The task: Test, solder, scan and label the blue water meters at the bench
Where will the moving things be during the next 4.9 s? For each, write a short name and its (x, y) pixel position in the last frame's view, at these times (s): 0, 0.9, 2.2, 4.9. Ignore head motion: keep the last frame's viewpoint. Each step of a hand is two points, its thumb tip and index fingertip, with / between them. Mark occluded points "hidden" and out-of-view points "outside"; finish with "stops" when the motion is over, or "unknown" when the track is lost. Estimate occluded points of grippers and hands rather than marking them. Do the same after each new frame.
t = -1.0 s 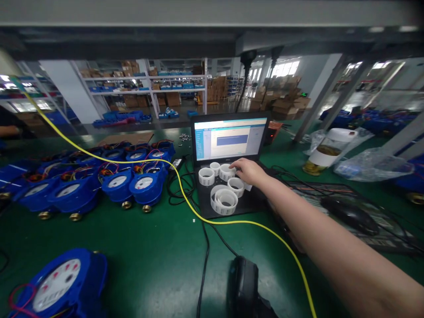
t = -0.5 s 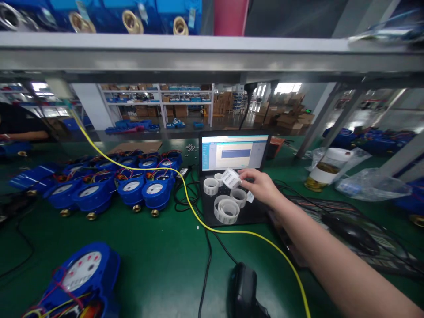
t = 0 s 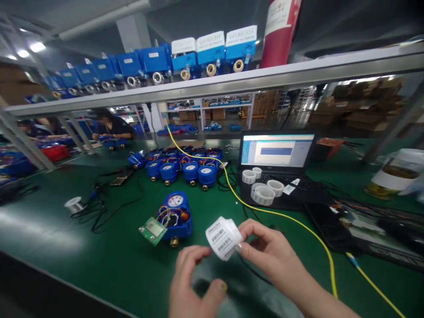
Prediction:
roll of white barcode labels: (224, 238) (212, 276) (203, 288) (220, 257)
right hand: (236, 245)/(241, 247) (232, 293)/(240, 278) (225, 307)/(219, 302) (237, 281)/(237, 247)

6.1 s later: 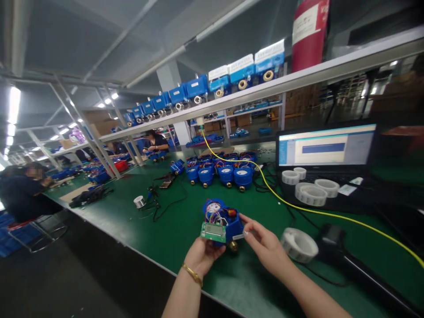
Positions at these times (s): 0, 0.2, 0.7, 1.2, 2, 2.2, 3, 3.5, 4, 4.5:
blue water meter with exposed circuit board: (228, 227) (229, 231) (230, 233) (231, 232) (232, 234) (232, 234) (229, 239) (227, 233) (229, 231) (234, 228)
right hand: (244, 232)/(244, 238) (248, 233)/(247, 238) (237, 225)/(237, 229) (238, 222)/(238, 228) (241, 225)/(241, 230) (241, 226)/(241, 229) (239, 242)/(245, 235) (244, 239)/(242, 220) (246, 240)/(242, 224) (246, 240)/(242, 225)

